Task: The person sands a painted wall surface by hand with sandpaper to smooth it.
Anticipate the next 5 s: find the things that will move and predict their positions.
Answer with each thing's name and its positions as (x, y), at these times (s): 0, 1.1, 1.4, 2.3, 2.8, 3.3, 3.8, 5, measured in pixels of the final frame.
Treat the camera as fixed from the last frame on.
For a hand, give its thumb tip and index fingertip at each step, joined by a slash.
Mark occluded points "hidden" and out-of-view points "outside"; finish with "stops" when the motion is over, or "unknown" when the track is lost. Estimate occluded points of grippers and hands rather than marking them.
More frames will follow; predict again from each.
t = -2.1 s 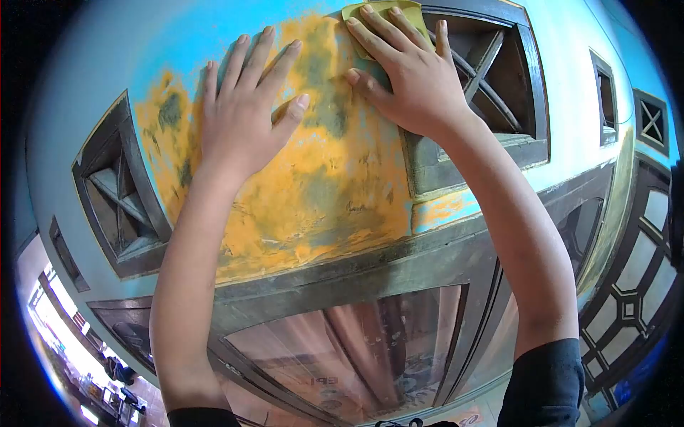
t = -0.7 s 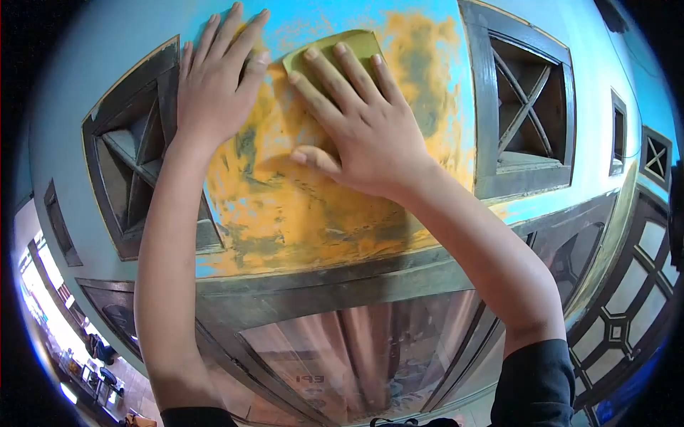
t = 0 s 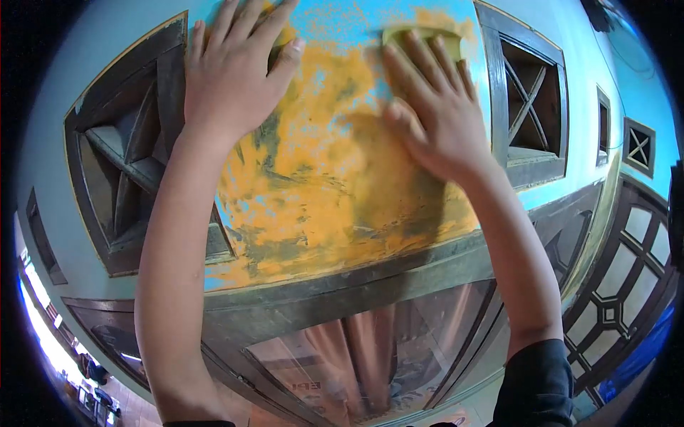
yellow-green sandpaper sheet: (421, 59) (393, 132) (393, 132) (391, 130) (398, 130) (396, 86) (387, 110) (411, 142)
left hand: (285, 44)/outside (303, 48)/outside (300, 49)/outside (306, 51)/(281, 0) unknown
right hand: (384, 109)/(390, 47) (362, 192)/(351, 118) (358, 194)/(353, 119) (364, 178)/(354, 120) (366, 177)/(365, 114) (368, 133)/(366, 76) (347, 165)/(353, 95) (383, 191)/(384, 124)

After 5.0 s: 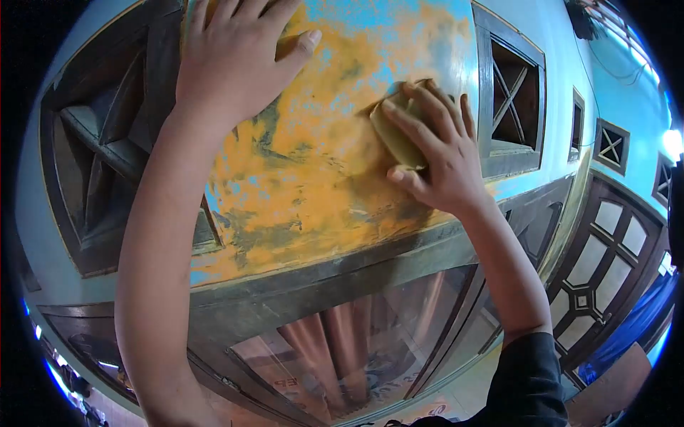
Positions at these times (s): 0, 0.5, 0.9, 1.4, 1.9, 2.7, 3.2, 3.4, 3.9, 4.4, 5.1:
yellow-green sandpaper sheet: (410, 126) (397, 161) (360, 176) (376, 125) (427, 73) (407, 146) (405, 84) (400, 83) (396, 93) (385, 74) (369, 48)
right hand: (381, 173)/(385, 107) (371, 228)/(371, 158) (352, 237)/(336, 175) (363, 185)/(352, 123) (394, 116)/(402, 55) (409, 192)/(399, 172) (416, 142)/(407, 121) (431, 143)/(430, 128) (470, 122)/(459, 109) (461, 119)/(465, 84) (433, 125)/(437, 81)

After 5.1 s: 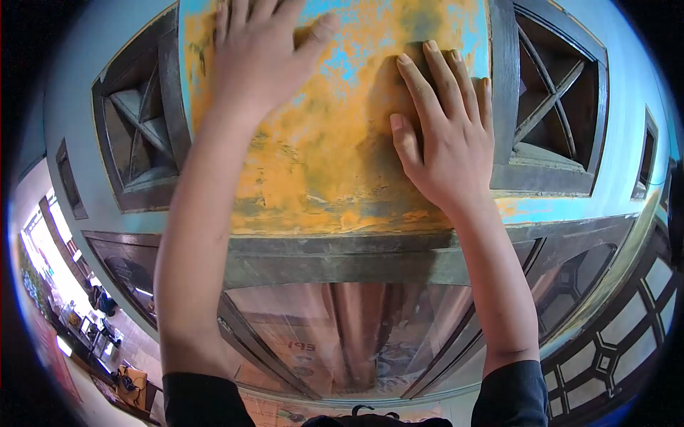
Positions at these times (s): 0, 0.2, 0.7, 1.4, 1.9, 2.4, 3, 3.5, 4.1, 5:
yellow-green sandpaper sheet: (321, 35) (316, 28) (316, 25) (317, 22) (311, 19) (303, 15) (346, 47) (277, 136) (229, 223) (189, 226)
left hand: (337, 23)/outside (364, 76)/(368, 14) outside (342, 74)/(348, 18) (355, 5)/outside (359, 52)/outside (369, 89)/(391, 31) (335, 55)/outside (244, 240)/(243, 214) (230, 256)/(194, 220)
right hand: (407, 115)/(406, 61) (414, 119)/(412, 65) (423, 138)/(421, 85) unknown

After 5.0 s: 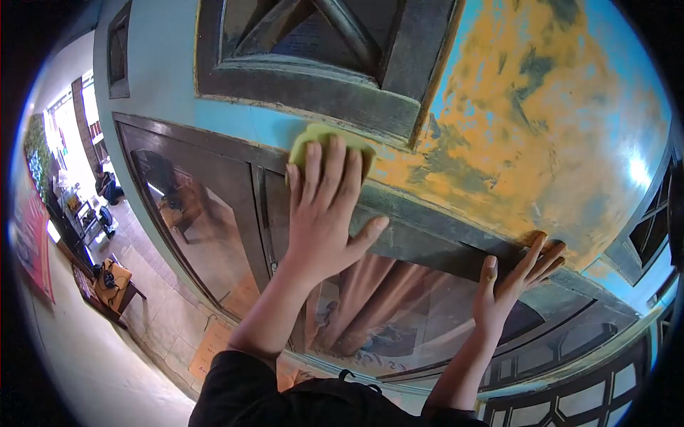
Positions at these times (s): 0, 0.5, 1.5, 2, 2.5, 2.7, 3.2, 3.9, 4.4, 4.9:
yellow-green sandpaper sheet: (331, 155) (274, 112) (298, 135) (313, 143) (329, 165) (335, 136) (351, 169) (366, 172) (389, 126) (395, 97)
left hand: (382, 217)/(347, 150) (334, 167)/(291, 106) (363, 201)/(317, 127) (379, 217)/(335, 141) (390, 237)/(351, 163) (404, 220)/(360, 137) (413, 245)/(376, 167) (430, 247)/(395, 173) (452, 216)/(425, 132) (459, 200)/(424, 108)

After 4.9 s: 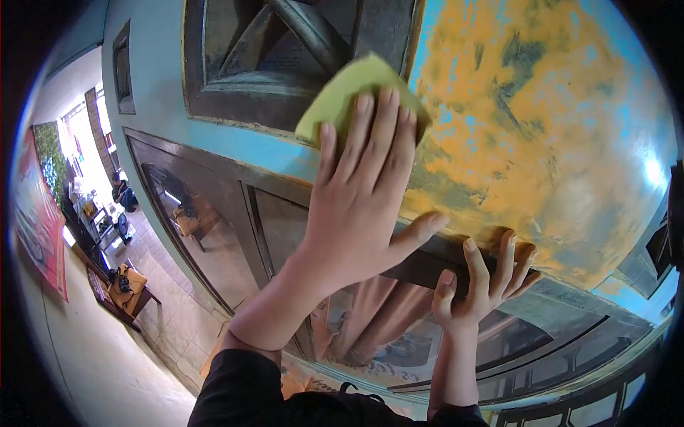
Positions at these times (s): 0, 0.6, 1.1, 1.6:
yellow-green sandpaper sheet: (363, 109) (355, 208) (292, 164) (264, 146)
left hand: (442, 218)/(397, 118) (407, 270)/(379, 201) (346, 228)/(310, 166) (330, 207)/(288, 144)
right hand: (447, 269)/(463, 242) (443, 269)/(456, 246) (452, 276)/(471, 249) (509, 258)/(542, 232)

